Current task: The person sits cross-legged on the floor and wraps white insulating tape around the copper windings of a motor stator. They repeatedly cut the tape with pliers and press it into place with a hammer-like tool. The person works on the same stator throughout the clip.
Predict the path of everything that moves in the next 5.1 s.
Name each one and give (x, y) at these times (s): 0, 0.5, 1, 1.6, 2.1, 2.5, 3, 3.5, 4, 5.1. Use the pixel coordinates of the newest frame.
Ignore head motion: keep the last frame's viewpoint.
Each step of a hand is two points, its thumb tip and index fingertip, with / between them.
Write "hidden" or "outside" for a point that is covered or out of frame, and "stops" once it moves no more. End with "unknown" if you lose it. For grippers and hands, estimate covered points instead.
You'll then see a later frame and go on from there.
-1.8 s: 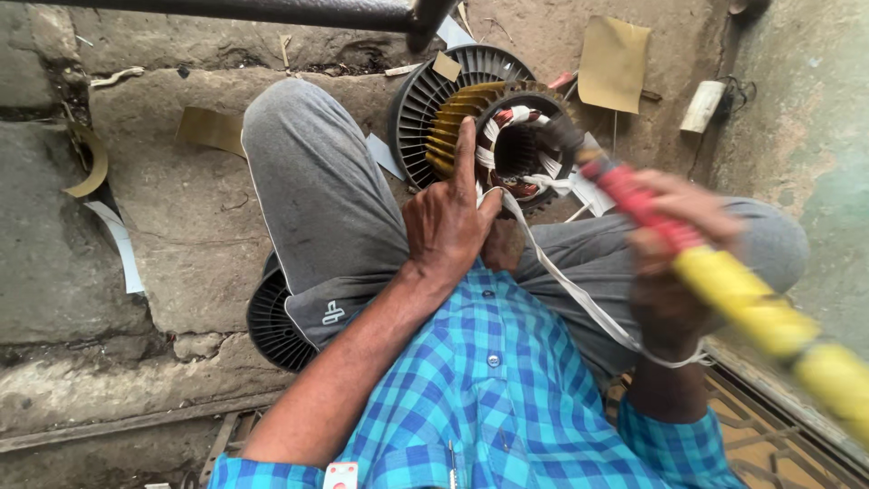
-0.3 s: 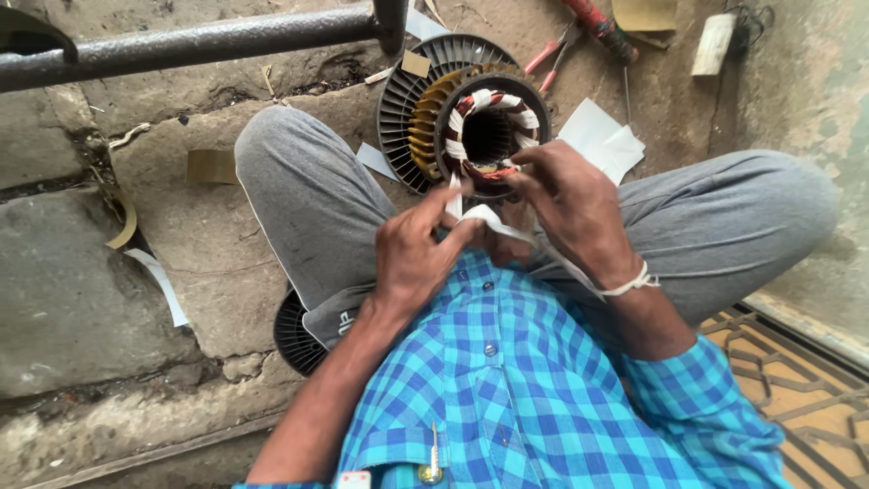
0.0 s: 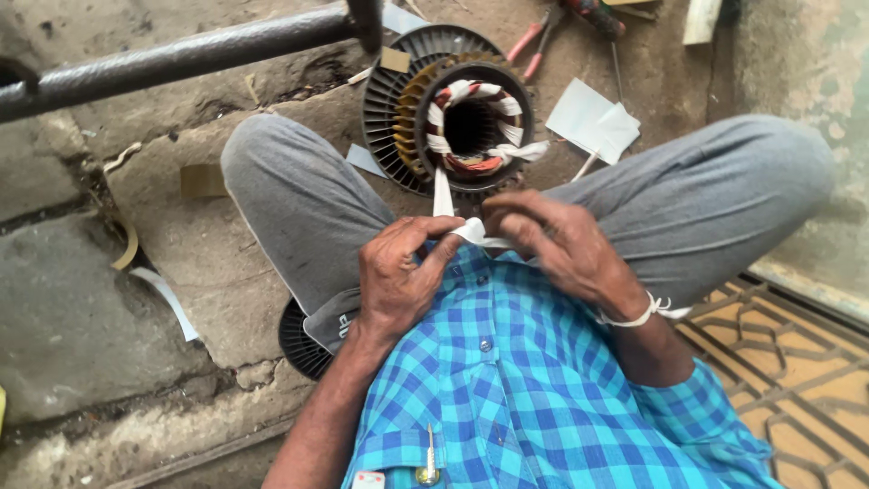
long white insulating tape: (472, 234) (515, 257) (491, 273) (478, 288) (512, 282) (550, 266) (530, 235) (532, 235) (431, 231) (428, 244)
black smartphone: hidden hidden (624, 247) (656, 240) (656, 240) hidden hidden hidden hidden hidden
left hand: (458, 236)/(456, 222) (410, 227)/(413, 214) (394, 225)/(397, 219) (381, 221)/(383, 217) (358, 225)/(355, 218) (365, 198)/(376, 188) (380, 196)/(392, 181) (405, 204)/(410, 184) (417, 206)/(421, 200) (421, 210)/(422, 207)
right hand: (505, 223)/(494, 205) (801, 189)/(792, 179) (637, 225)/(637, 215) (580, 183)/(589, 183) (721, 159)/(714, 154) (625, 171)/(615, 164) (402, 251)/(404, 231) (412, 238)/(401, 214) (442, 242)/(427, 213) (468, 213)/(456, 213)

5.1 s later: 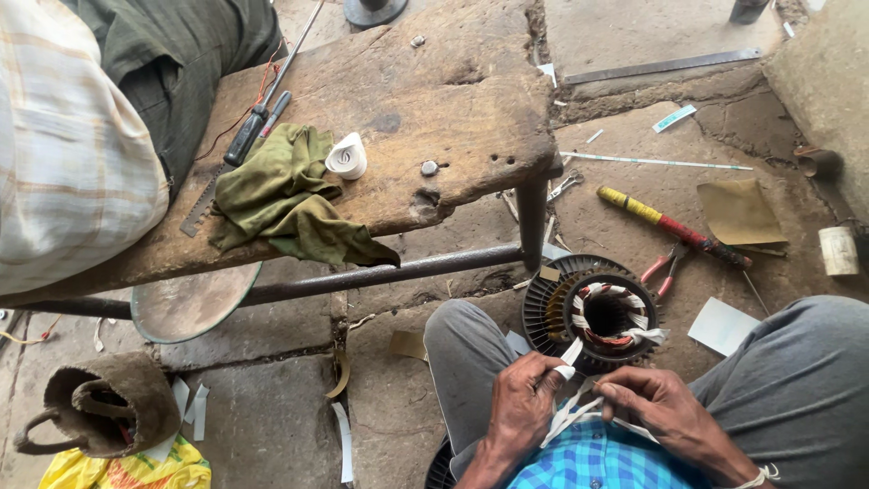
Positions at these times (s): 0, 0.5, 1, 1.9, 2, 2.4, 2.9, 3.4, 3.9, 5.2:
long white insulating tape: (570, 410) (573, 386) (575, 371) (571, 369) (570, 370) (569, 374) (571, 379) (568, 379) stops
thin copper wire needle: hidden hidden hidden hidden hidden (593, 378) (590, 378) (588, 377) (588, 374) (600, 309)
right hand: (608, 391)/(597, 392) (594, 392)/(582, 394) (596, 379)/(593, 372) (611, 386)/(605, 375) (613, 386)/(609, 375) (610, 376)/(606, 369) (590, 390)/(580, 384) (607, 387)/(603, 371) (612, 379)/(599, 366) (627, 300)/(626, 291)

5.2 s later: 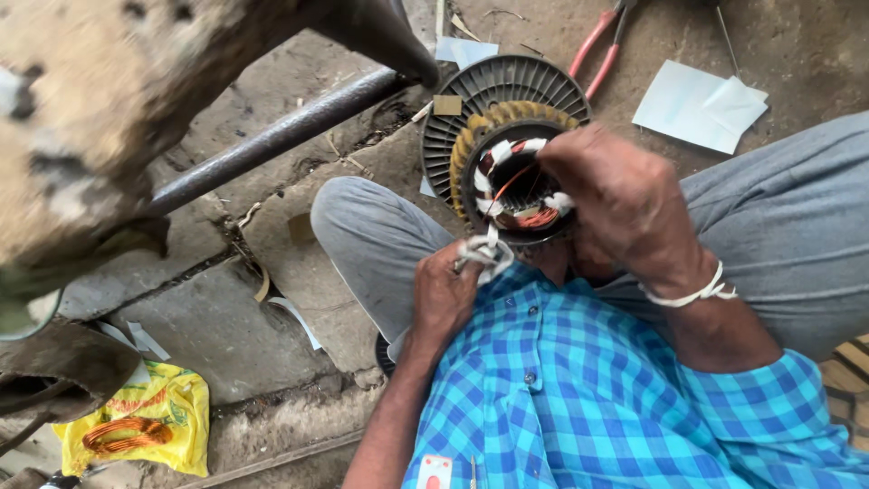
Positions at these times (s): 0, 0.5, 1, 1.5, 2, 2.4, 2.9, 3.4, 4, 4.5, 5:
long white insulating tape: (485, 254) (480, 273) (483, 271) (506, 247) (513, 229) (511, 226) (524, 210) (518, 214) (536, 201) (533, 196) (532, 211)
thin copper wire needle: (511, 183) (492, 203) (476, 221) (488, 213) hidden hidden hidden hidden hidden hidden hidden
left hand: (484, 253)/(487, 247) (483, 262)/(481, 259) (484, 260)/(482, 256) (490, 251)/(487, 251) (496, 239)/(502, 224) (497, 218)/(510, 203) (500, 206)/(514, 194) (501, 205)/(519, 194) (509, 201)/(523, 188) (510, 207)/(524, 187) (503, 241)/(514, 233)
right hand: (547, 161)/(544, 147) (537, 199)/(522, 170) (525, 197)/(513, 174) (519, 163)/(523, 158) (559, 129)/(562, 126) (572, 101)/(576, 97) (590, 75)/(585, 72) (565, 81)/(567, 75) (590, 59)/(582, 39) (586, 63)/(576, 52) (569, 146)/(569, 115)

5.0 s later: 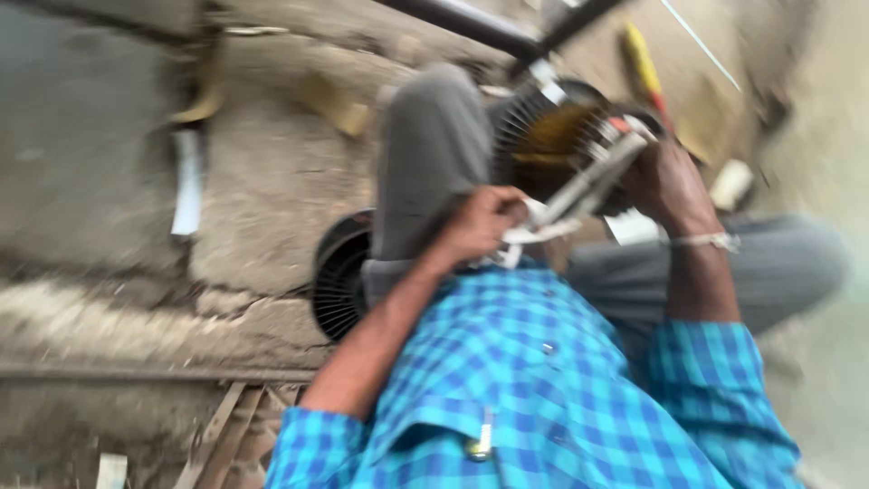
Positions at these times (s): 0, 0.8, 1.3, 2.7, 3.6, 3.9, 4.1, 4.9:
long white insulating tape: (577, 197) (554, 214) (564, 198) (725, 262) (709, 283) (672, 316) (674, 317) (756, 251)
left hand: (535, 210)/(544, 210) (519, 214)/(529, 218) (540, 188)/(547, 185) (549, 217)/(524, 232) (662, 215)/(631, 212) (673, 207)/(632, 212) (683, 211)/(643, 211) (555, 202)/(561, 189)
right hand: (616, 172)/(623, 155) (586, 250)/(584, 234) (590, 222)/(563, 197) unknown

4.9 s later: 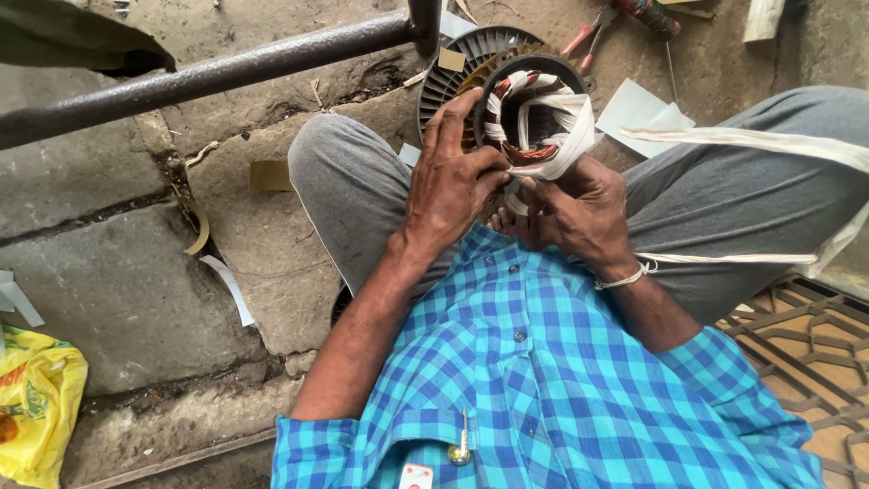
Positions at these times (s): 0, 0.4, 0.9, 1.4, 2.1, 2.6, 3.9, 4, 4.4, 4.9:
long white insulating tape: (747, 139) (748, 137) (760, 137) (763, 136) (763, 133) (756, 133) (766, 137) stops
left hand: (505, 176)/(501, 164) (516, 153)/(506, 138) (526, 152)/(515, 149) (525, 151)/(513, 147) (524, 146)/(510, 103) (525, 149)/(507, 109) (526, 222)/(542, 211) (525, 223)/(540, 214) (528, 223)/(528, 215) (532, 226)/(531, 219)
right hand: (529, 179)/(529, 161) (537, 141)/(537, 135) (533, 197)/(520, 178) (489, 285)/(482, 269) (497, 250)/(497, 250) (530, 281)/(550, 268) (553, 205)/(557, 196) (539, 211)/(539, 192) (540, 209)/(539, 197) (535, 212)/(536, 202)

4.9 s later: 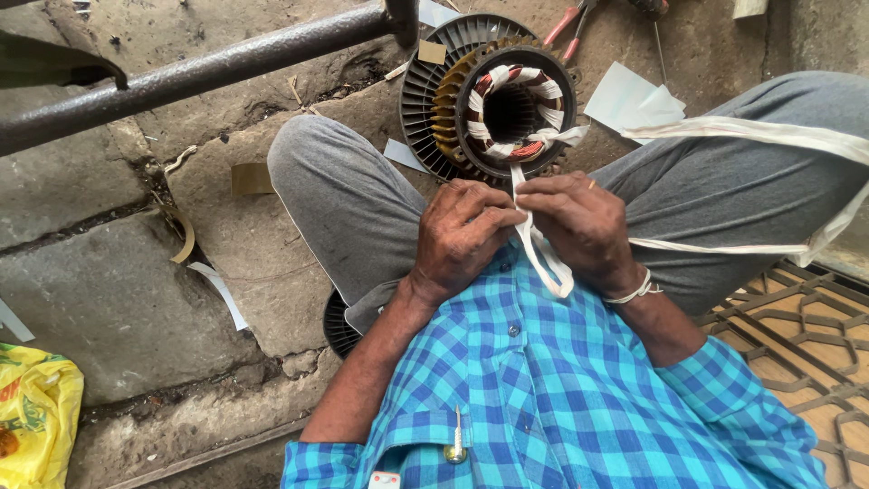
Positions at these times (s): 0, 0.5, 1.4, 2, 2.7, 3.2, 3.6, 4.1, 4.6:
long white insulating tape: (754, 129) (565, 232) (603, 162) (581, 159) (535, 157) (537, 145) (731, 110) (780, 136) (762, 150)
left hand: (521, 224)/(519, 217) (532, 206)/(534, 192) (567, 142)/(579, 119) (545, 139)/(558, 122) (526, 159)/(527, 141) (542, 145)/(538, 127) (512, 181)/(521, 160) (493, 189)/(495, 175) (491, 187)/(481, 183)
right hand: (524, 209)/(524, 200) (555, 187)/(545, 173) (597, 125)/(591, 119) (573, 109)/(566, 90) (525, 129)/(532, 114) (545, 112)/(551, 95) (547, 149)/(549, 142) (524, 158)/(575, 84) (511, 174)/(558, 96)

